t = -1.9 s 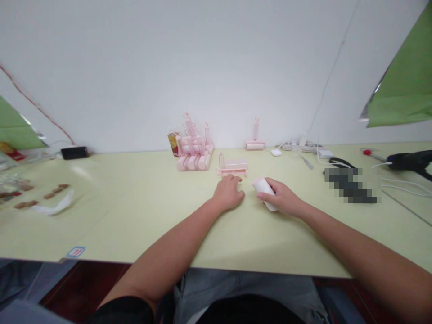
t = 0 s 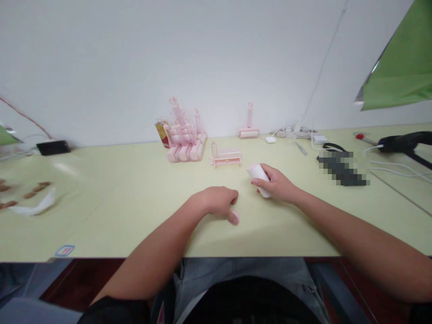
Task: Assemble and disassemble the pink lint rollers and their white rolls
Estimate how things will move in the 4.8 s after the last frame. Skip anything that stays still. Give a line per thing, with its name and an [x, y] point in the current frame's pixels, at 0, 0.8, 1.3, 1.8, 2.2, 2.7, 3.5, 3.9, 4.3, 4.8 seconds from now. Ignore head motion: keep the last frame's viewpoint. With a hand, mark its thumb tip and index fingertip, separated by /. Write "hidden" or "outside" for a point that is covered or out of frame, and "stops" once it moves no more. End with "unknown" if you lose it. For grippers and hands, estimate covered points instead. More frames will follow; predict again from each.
white lint roll: [260, 180] [265, 177] [258, 175] [250, 186] [253, 177] [245, 180] stops
round pink end cap: [234, 217] [238, 184] [238, 180] hidden hidden hidden hidden hidden hidden hidden
left hand: [235, 223]/[234, 206] [242, 188]/[234, 189] [240, 171]/[236, 181] [238, 170]/[241, 181] [236, 168]/[239, 182] [229, 164]/[235, 177] [229, 166]/[238, 176] [231, 169]/[239, 177] stops
right hand: [254, 182]/[254, 176] [259, 171]/[262, 159] [261, 168]/[269, 166] [254, 178]/[256, 176] [258, 172]/[255, 170] [250, 190]/[246, 177] [250, 192]/[245, 179] stops

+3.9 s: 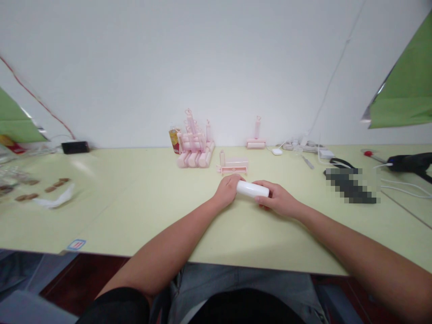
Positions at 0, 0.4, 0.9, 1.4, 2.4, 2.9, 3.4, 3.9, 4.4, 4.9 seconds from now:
left hand: [239, 177]/[247, 185] [240, 177]/[247, 186] [240, 177]/[247, 186] [240, 177]/[247, 186] [242, 175]/[249, 185] [238, 172]/[248, 175] stops

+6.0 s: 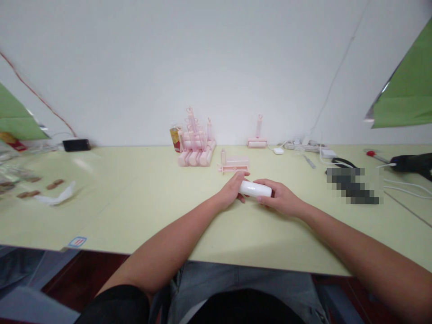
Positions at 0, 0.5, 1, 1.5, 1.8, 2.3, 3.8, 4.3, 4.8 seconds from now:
left hand: [243, 173]/[250, 175] [245, 174]/[251, 177] [246, 174]/[252, 178] [248, 176]/[252, 180] [248, 177]/[252, 180] [251, 179]/[253, 181] [253, 183]/[251, 178] [254, 188]/[252, 177] [253, 189]/[252, 177]

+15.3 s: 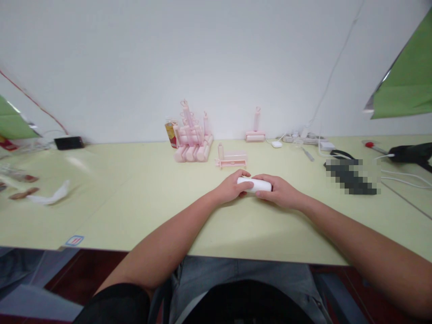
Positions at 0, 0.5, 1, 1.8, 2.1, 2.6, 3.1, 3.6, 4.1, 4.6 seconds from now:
white lint roll: [254, 184] [255, 185] [255, 185] [255, 184] [255, 183] [259, 180] [255, 180] [248, 179] stops
round pink end cap: hidden hidden hidden hidden hidden [241, 179] [245, 175] [246, 164] [247, 162] hidden
left hand: [252, 184]/[251, 178] [252, 184]/[251, 177] [252, 184]/[251, 177] [253, 184]/[251, 175] [254, 182]/[251, 172] [257, 191]/[253, 170] [258, 186]/[253, 177] [255, 180]/[253, 175] [253, 179]/[243, 158] [256, 184]/[247, 164]
right hand: [259, 195]/[251, 183] [259, 195]/[251, 183] [259, 194]/[251, 183] [258, 194]/[251, 182] [258, 187]/[253, 178] [269, 167]/[254, 175] [260, 175]/[256, 177] [258, 183]/[254, 175] [256, 190]/[252, 178] [255, 191]/[250, 177]

